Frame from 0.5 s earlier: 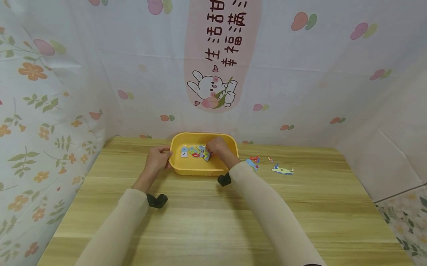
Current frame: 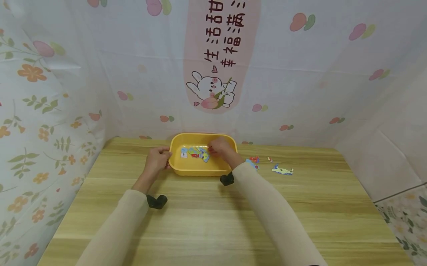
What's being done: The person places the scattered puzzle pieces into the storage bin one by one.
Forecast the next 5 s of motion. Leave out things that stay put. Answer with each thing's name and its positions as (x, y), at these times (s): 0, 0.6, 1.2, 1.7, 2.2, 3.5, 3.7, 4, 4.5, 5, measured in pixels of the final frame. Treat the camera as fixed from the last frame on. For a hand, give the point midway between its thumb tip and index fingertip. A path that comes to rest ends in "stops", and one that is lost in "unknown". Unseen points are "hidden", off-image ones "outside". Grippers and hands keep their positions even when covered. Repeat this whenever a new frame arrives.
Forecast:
right hand: (211, 147) (222, 139) (233, 138) (245, 141) (257, 148) (260, 158) (260, 159) (259, 161) (262, 163) (257, 158)

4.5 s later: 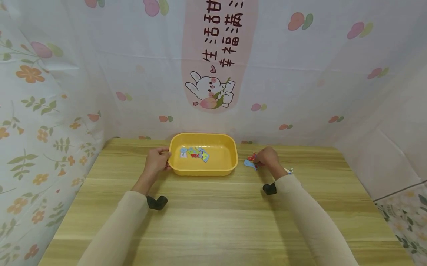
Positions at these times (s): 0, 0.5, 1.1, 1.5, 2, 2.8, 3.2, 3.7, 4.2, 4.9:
red and purple puzzle piece: (252, 158) (251, 155) (251, 153) (251, 151) (247, 144) (225, 143) (217, 146) (213, 148) (210, 149) (210, 150)
right hand: (261, 163) (257, 157) (257, 151) (256, 148) (253, 143) (230, 140) (222, 144) (219, 145) (217, 148) (217, 149)

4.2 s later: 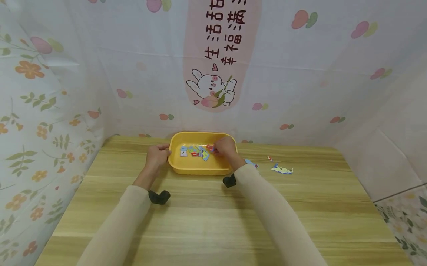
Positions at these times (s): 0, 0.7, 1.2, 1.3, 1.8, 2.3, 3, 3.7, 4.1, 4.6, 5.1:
right hand: (218, 147) (218, 148) (218, 150) (218, 150) (222, 146) (231, 140) (255, 145) (259, 160) (260, 169) (261, 167) unknown

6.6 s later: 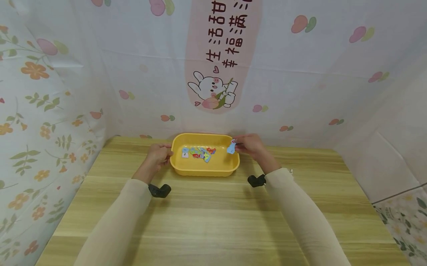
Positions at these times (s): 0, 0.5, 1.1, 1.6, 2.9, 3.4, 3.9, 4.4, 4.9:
light blue puzzle piece: (232, 148) (217, 151) (214, 155) hidden (216, 156) stops
right hand: (236, 140) (222, 144) (219, 148) unknown

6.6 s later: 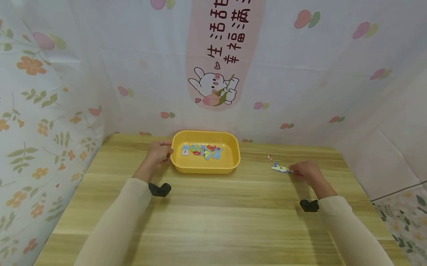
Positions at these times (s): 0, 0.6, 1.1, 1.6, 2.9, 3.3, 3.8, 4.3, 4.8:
long yellow puzzle piece with blue edges: (282, 168) (280, 168) (279, 167) (279, 167) (279, 169) (279, 169) (282, 173) (281, 166) (270, 162)
right hand: (292, 169) (292, 174) (292, 172) (289, 171) (291, 172) (290, 167) (288, 162) (278, 155) (269, 153)

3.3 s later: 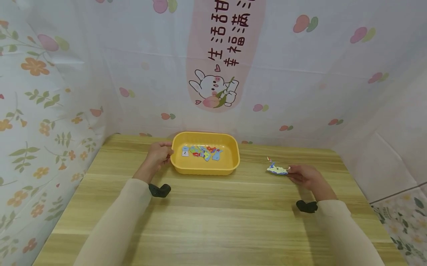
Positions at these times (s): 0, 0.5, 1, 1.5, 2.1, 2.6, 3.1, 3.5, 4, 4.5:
long yellow puzzle piece with blue edges: (278, 170) (281, 173) (279, 166) (269, 162) (252, 155) (235, 150) (219, 151) (206, 152) (195, 156) (190, 159)
right hand: (289, 169) (287, 163) (277, 157) (268, 155) (254, 151) (239, 147) (228, 150) (217, 151) (206, 154) (200, 157)

